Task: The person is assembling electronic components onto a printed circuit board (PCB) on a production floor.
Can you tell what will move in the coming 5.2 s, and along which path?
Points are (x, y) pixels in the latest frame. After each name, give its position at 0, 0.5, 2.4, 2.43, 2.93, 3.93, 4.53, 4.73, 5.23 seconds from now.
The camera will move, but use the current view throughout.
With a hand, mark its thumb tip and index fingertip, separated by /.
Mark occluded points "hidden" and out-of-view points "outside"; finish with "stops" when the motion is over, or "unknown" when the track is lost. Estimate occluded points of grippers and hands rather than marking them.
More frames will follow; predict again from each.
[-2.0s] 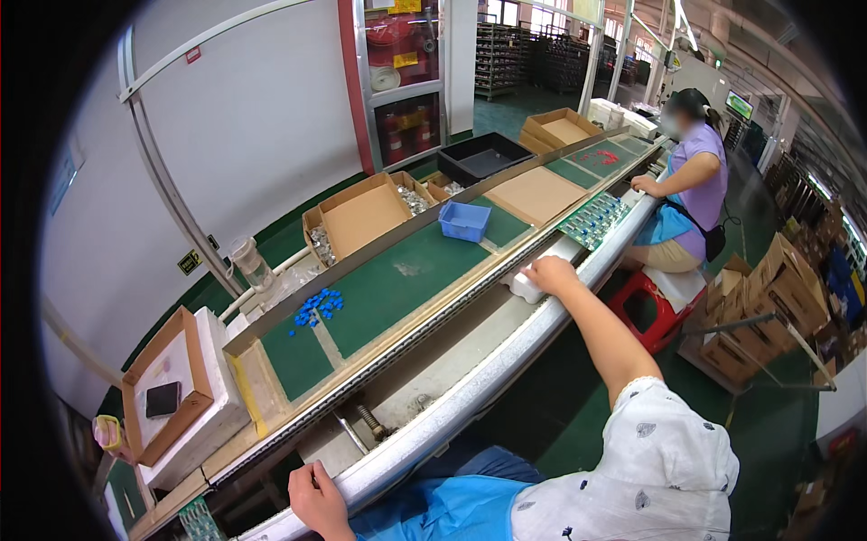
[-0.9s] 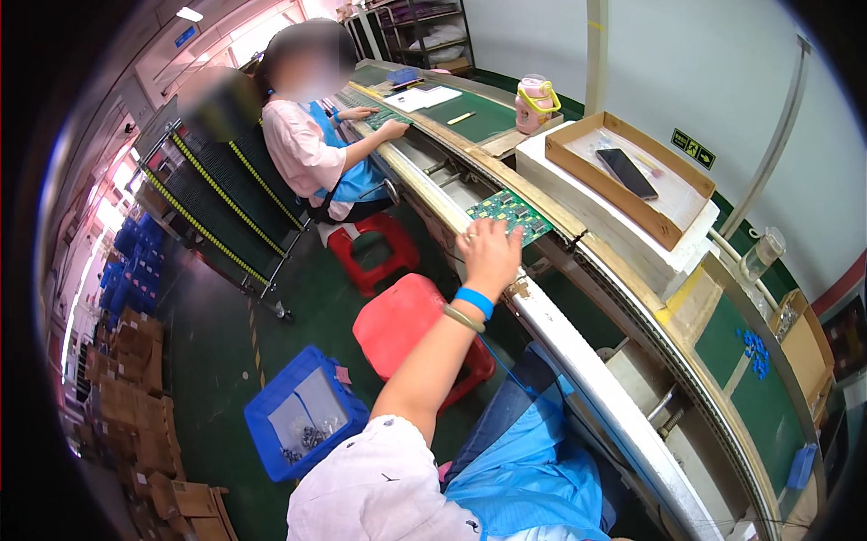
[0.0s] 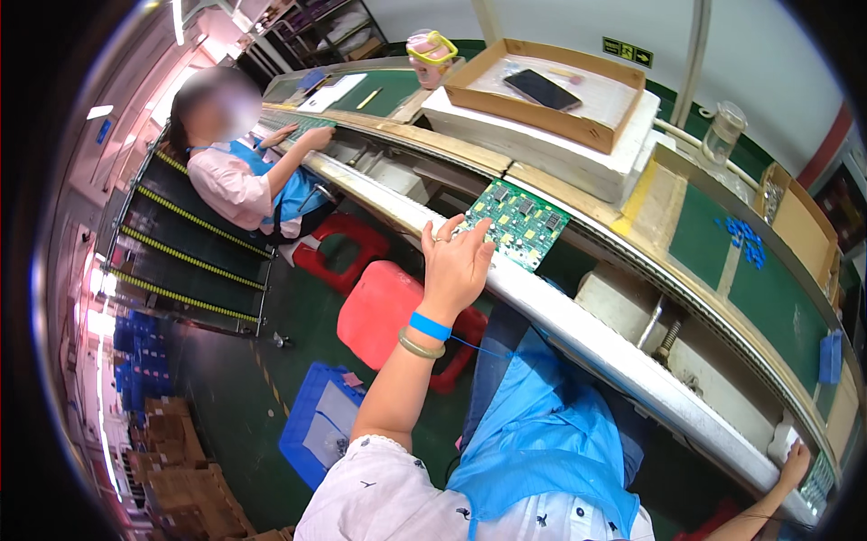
green circuit board: (516, 225) (656, 322) (690, 358) stops
small blue capacitor: hidden hidden hidden hidden (741, 347) (733, 377) stops
left hand: (492, 242)/(487, 221) (642, 379)/(648, 339) (742, 326)/(746, 322) (741, 330)/(745, 325) (733, 346)/(739, 341) (742, 346)/(742, 334) (742, 330)/(739, 320) (741, 316)/(738, 307) (735, 288)/(731, 280)
right hand: (799, 439)/(794, 455) (795, 368)/(796, 362) (731, 382)/(733, 372) (730, 383)/(732, 374) (727, 387)/(729, 377) (730, 392)/(734, 386) (727, 393)/(733, 388) (727, 394)/(734, 389) (745, 382)/(748, 373)

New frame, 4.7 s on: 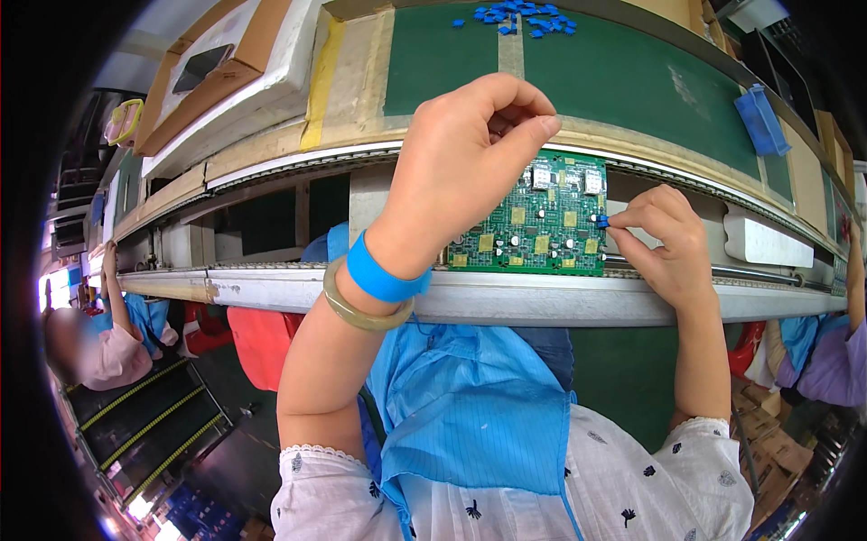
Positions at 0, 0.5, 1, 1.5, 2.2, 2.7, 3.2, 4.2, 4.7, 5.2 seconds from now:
small blue capacitor: hidden hidden (570, 32) (567, 35) (585, 124) (583, 168) (567, 200) (542, 210) (554, 220) (554, 220)
small blue capacitor: hidden hidden hidden hidden (518, 122) (517, 140) (514, 147) (516, 148) (555, 215) (553, 225)
left hand: (554, 126)/(544, 114) (519, 90)/(510, 83) (533, 44)/(528, 35) (516, 38)/(511, 29) (511, 122)/(520, 110) (513, 147)/(521, 133) (508, 155)/(515, 139) (510, 158)/(516, 139) (535, 223)/(544, 211) (532, 224)/(546, 219)
right hand: (618, 233)/(623, 223) (635, 207)/(633, 194) (582, 45)/(580, 37) (573, 43)/(575, 36) (591, 124)/(578, 109) (591, 169)/(579, 153) (585, 204)/(575, 190) (568, 217)/(562, 203) (587, 184)/(582, 169) (587, 186)/(579, 165)

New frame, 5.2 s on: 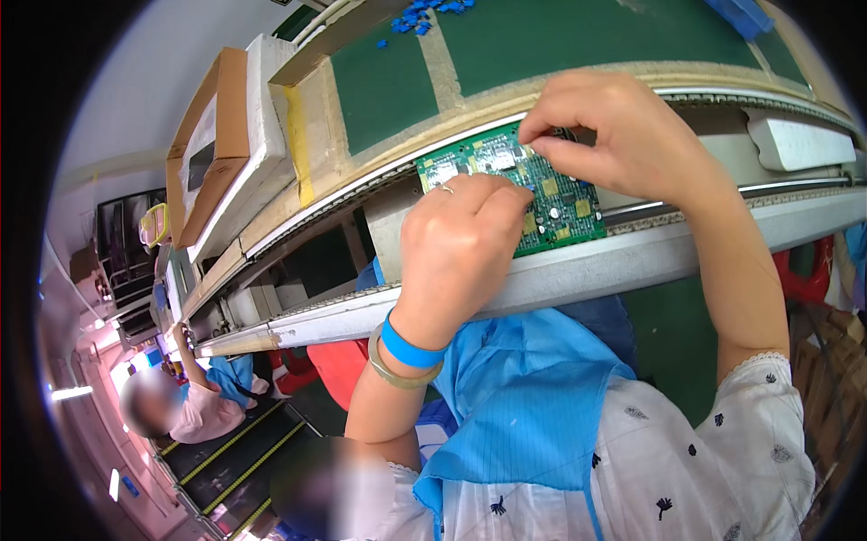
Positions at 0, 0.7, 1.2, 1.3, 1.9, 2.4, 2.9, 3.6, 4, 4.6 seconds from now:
small blue capacitor: hidden hidden hidden (448, 9) (443, 44) (477, 159) (476, 201) (479, 186) (477, 192) (478, 196)
small blue capacitor: hidden hidden (427, 32) (430, 32) (432, 98) (437, 185) (457, 214) stops
left hand: (515, 206)/(523, 198) (500, 190)/(500, 182) (430, 46)/(420, 42) (433, 41)/(422, 38) (414, 86)/(418, 74) (432, 196)/(430, 172) (445, 226)/(446, 207) stops
right hand: (548, 149)/(536, 130) (549, 128)/(537, 111) (477, 14)/(475, 6) (462, 12)/(459, 6) (447, 44)/(445, 37) (493, 152)/(477, 147) (492, 189)/(464, 177) (496, 182)/(474, 175) (492, 187)/(480, 176) (495, 192)/(481, 181)

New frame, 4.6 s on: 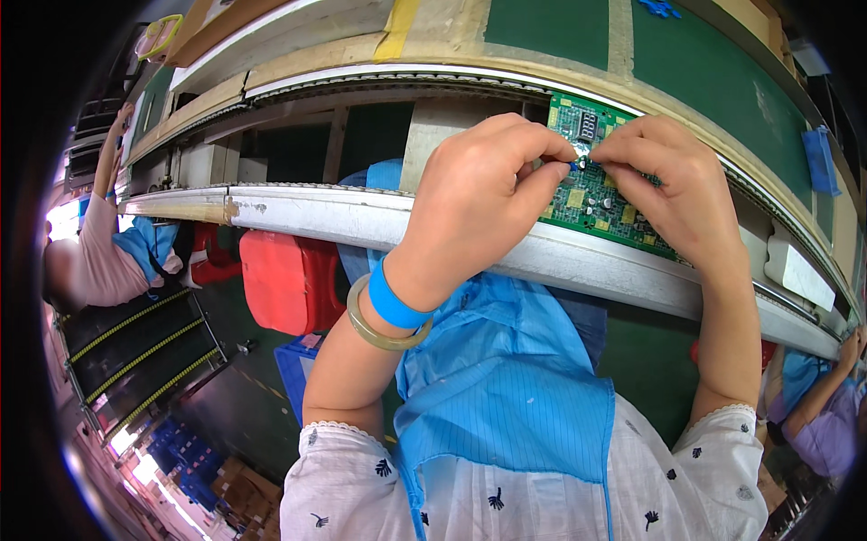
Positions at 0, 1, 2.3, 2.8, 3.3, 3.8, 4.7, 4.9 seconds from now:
green circuit board: (614, 177) (614, 177) (614, 177) (615, 176) (698, 206) (831, 308) stops
pile of small blue components: (660, 7) (660, 7) (660, 7) (660, 7) (660, 7) (660, 7) outside (585, 0)
left hand: (552, 169)/(561, 153) (568, 174)/(577, 160) (572, 175)/(585, 169) (442, 136)/(452, 142) (475, 151)/(478, 153) (514, 174)/(501, 172) (517, 184)/(506, 180) (515, 186)/(504, 182)
right hand: (614, 170)/(608, 152) (616, 165)/(613, 143) (635, 158)/(637, 138) (569, 192)/(586, 155) (561, 251)/(594, 214) (773, 242)/(776, 245) outside (558, 6)/outside

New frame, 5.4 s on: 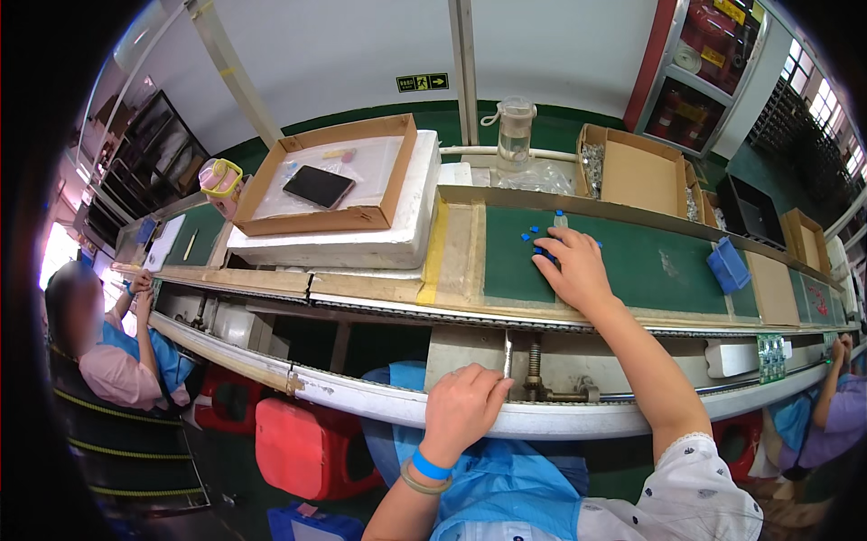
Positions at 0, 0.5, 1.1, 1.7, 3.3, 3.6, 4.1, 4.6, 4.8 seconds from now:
green circuit board: hidden hidden hidden hidden (200, 315) (200, 315) (206, 310) (242, 308) (268, 317)
left hand: (508, 383)/(501, 381) (507, 383)/(501, 380) (508, 382)/(502, 381) (507, 382)/(502, 381) (493, 374)/(488, 372) (275, 327)/(268, 326) (247, 311)/(236, 318) (281, 315)/(269, 326) (308, 333)/(293, 331)
right hand: (538, 259)/(540, 239) (536, 253)/(546, 225) (542, 277)/(553, 236) (537, 278)/(556, 236) (579, 246)/(579, 241) (627, 245)/(623, 239) (661, 306)/(657, 300) (647, 314)/(644, 301) (634, 315)/(634, 302)

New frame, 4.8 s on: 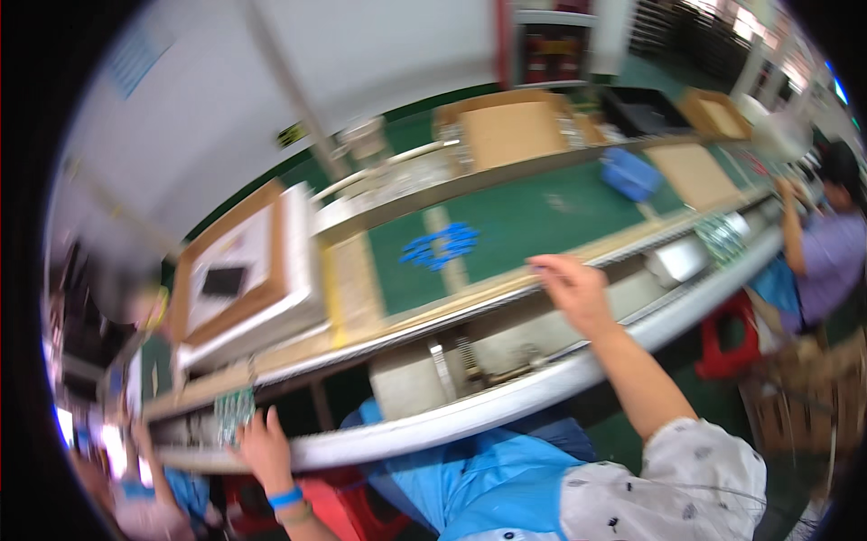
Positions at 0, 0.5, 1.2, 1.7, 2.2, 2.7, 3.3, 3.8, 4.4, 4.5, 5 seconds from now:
green circuit board: (236, 414) (350, 388) (493, 344) stops
small blue capacitor: hidden hidden (529, 281) (541, 310) (537, 331) stops
small blue capacitor: hidden hidden hidden (443, 259) (493, 306) (535, 338) (536, 338) stops
left hand: (272, 413)/(262, 417) (418, 417)/(391, 396) (450, 281)/(444, 271) (436, 266)/(435, 261) (486, 308)/(486, 298) (528, 342)/(529, 329) (530, 343)/(533, 335) stops
right hand: (541, 271)/(536, 260) (530, 293)/(528, 284) (537, 282)/(534, 274) (550, 311)/(545, 302) (546, 335)/(543, 326) (553, 317)/(546, 305) (554, 307)/(550, 299) (550, 307)/(548, 300) unknown

